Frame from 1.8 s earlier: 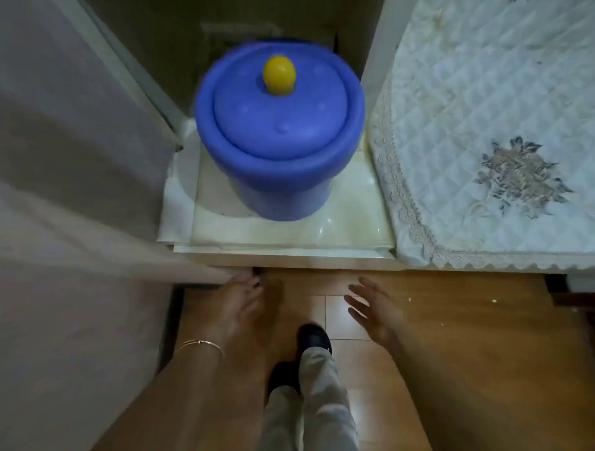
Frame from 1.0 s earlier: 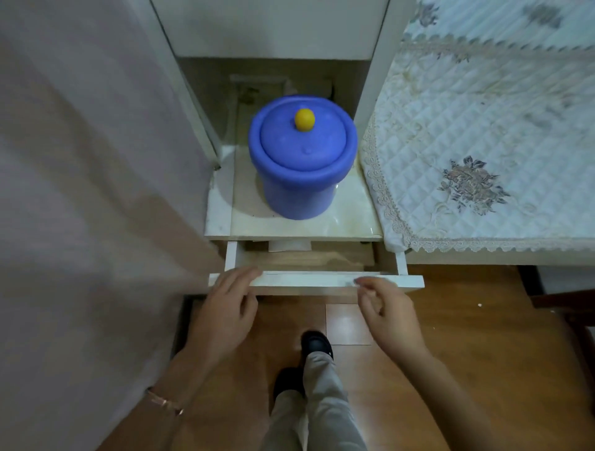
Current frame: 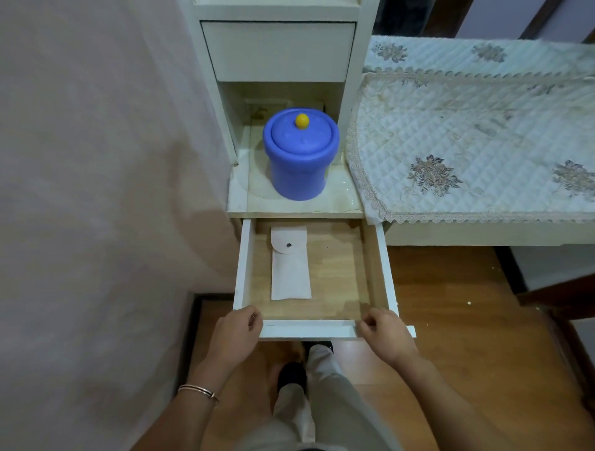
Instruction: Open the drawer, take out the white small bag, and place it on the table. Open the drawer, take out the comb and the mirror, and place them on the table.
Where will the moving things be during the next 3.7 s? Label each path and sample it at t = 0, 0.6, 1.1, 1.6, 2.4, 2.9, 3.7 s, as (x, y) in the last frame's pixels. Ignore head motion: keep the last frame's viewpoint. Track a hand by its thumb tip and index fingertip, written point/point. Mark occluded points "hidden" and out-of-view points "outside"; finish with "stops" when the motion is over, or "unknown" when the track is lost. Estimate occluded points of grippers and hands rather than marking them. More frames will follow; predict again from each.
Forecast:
small white snap pouch: (290, 263) (290, 263) (293, 269) (348, 261) (389, 161) (405, 154) (406, 155)
left hand: (258, 313)/(259, 322) (252, 290)/(238, 267) (258, 289)/(236, 265) (273, 277)/(257, 250) (261, 288)/(240, 258) (261, 282)/(241, 251) (258, 333)/(257, 319)
right hand: (360, 320)/(368, 332) (309, 282)/(311, 276) (297, 265)/(303, 266) (373, 256)/(376, 263) (372, 171)/(399, 152) (386, 171)/(413, 152) (354, 332)/(367, 330)

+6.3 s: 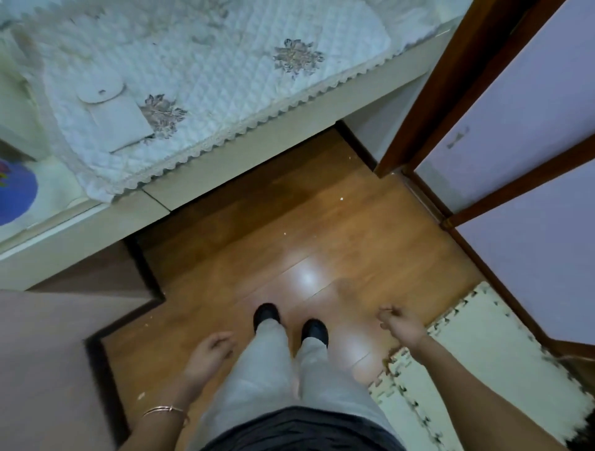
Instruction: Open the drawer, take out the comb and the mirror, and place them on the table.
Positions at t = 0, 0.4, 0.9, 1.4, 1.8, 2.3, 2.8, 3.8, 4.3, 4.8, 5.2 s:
wide white drawer: (256, 152) (256, 152) (256, 152) (258, 156) (260, 159) (262, 163) (260, 152) (285, 193) (287, 207) stops
yellow hand mirror: hidden hidden hidden hidden hidden hidden hidden (250, 206) (249, 206) (241, 191) (241, 200)
right hand: (379, 316)/(379, 314) (367, 286)/(368, 292) (353, 188)/(353, 195) (355, 171)/(356, 177) (299, 152)/(296, 155) (304, 160)/(303, 153) (306, 131)/(303, 126) (348, 190)/(364, 193) (321, 182)/(331, 178) (310, 176)/(315, 164) (313, 181)/(317, 170)

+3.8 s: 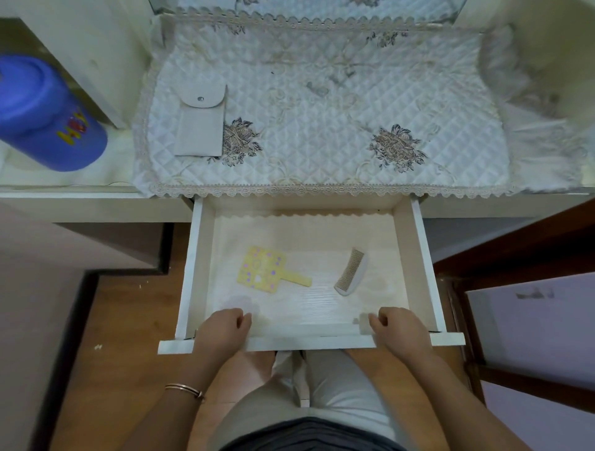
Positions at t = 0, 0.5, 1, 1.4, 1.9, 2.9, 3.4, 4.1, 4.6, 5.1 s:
wide white drawer: (309, 274) (307, 279) (307, 279) (307, 279) (307, 279) (307, 279) (307, 279) (308, 272) (308, 232) (302, 215)
yellow hand mirror: (266, 271) (267, 265) (270, 245) (266, 252) (266, 250) (253, 118) stops
white comb: (351, 272) (352, 266) (347, 264) (348, 272) (329, 265) (297, 130) stops
left hand: (246, 311)/(234, 331) (292, 284)/(281, 271) (289, 271)/(284, 279) (281, 284)/(264, 278) (276, 277)/(265, 275) (249, 137)/(242, 134) (254, 227)/(257, 221) (251, 339)/(249, 324) (253, 242)/(244, 222) (246, 213)/(243, 183)
right hand: (373, 312)/(387, 331) (352, 279)/(366, 278) (347, 263)/(358, 252) (346, 271)/(357, 260) (333, 258)/(330, 251) (305, 114)/(306, 103) (338, 207)/(335, 199) (364, 348)/(370, 334) (352, 245)/(365, 207) (354, 204)/(357, 175)

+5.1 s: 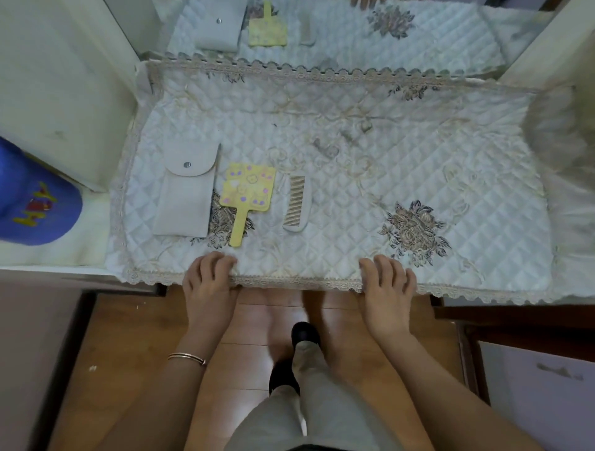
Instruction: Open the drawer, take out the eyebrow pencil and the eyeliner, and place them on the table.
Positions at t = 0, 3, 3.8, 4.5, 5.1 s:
small white drawer with wooden bottom: (532, 295) (532, 295) (532, 295) (549, 325) (532, 350)
left hand: (234, 296)/(231, 266) (472, 430)/(486, 436) (448, 315)/(445, 296) (523, 353)/(497, 331) (541, 422)/(515, 420)
right hand: (358, 293)/(364, 263) (591, 398)/(592, 399) (532, 310)/(536, 303) outside outside

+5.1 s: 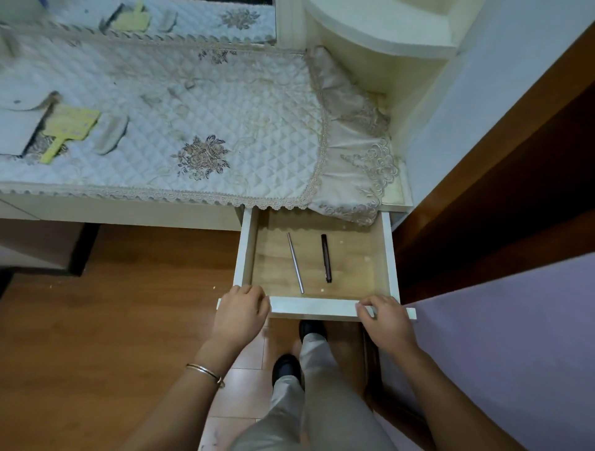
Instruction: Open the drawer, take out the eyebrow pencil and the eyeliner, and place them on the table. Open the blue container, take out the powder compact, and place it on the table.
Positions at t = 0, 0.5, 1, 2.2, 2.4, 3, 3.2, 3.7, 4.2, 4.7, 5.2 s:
small white drawer with wooden bottom: (316, 263) (318, 272) (312, 299) (312, 299) (312, 299) (321, 275) (318, 274) (315, 257) (315, 228) (314, 218) (314, 218)
thin silver eyebrow pencil: (296, 263) (296, 263) (297, 251) (203, 141) (203, 146) (203, 152) stops
black eyeliner pen: (326, 258) (326, 258) (325, 244) (251, 139) (252, 142) stops
left hand: (267, 292)/(261, 301) (266, 299)/(260, 306) (298, 271)/(291, 274) (204, 144)/(200, 150) (203, 145)/(199, 153) (274, 317)/(271, 316) (268, 333)/(265, 326) (271, 285)/(268, 286) (270, 218)/(269, 187) (263, 231)/(263, 208) outside
right hand: (359, 302)/(359, 302) (358, 314)/(363, 327) (324, 272)/(326, 269) (245, 137)/(254, 132) (246, 138)/(256, 131) (344, 325)/(350, 327) (354, 344)/(358, 336) (354, 298)/(356, 291) (350, 231)/(357, 192) (352, 224)/(352, 192) (286, 337)/(289, 321)

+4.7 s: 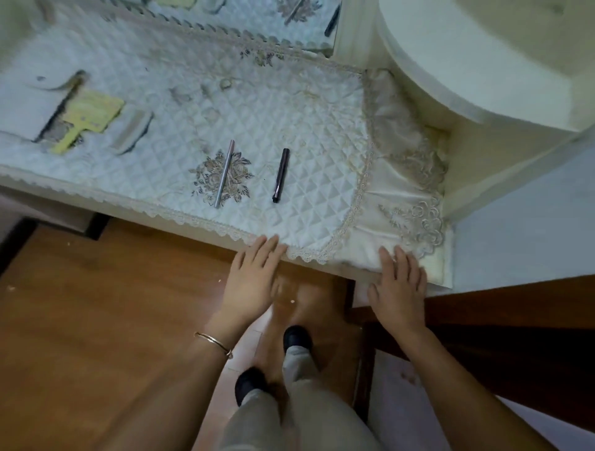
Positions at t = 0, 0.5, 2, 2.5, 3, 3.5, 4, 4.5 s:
left hand: (272, 279)/(278, 250) outside unknown
right hand: (374, 290)/(384, 252) (272, 404)/(280, 380) unknown

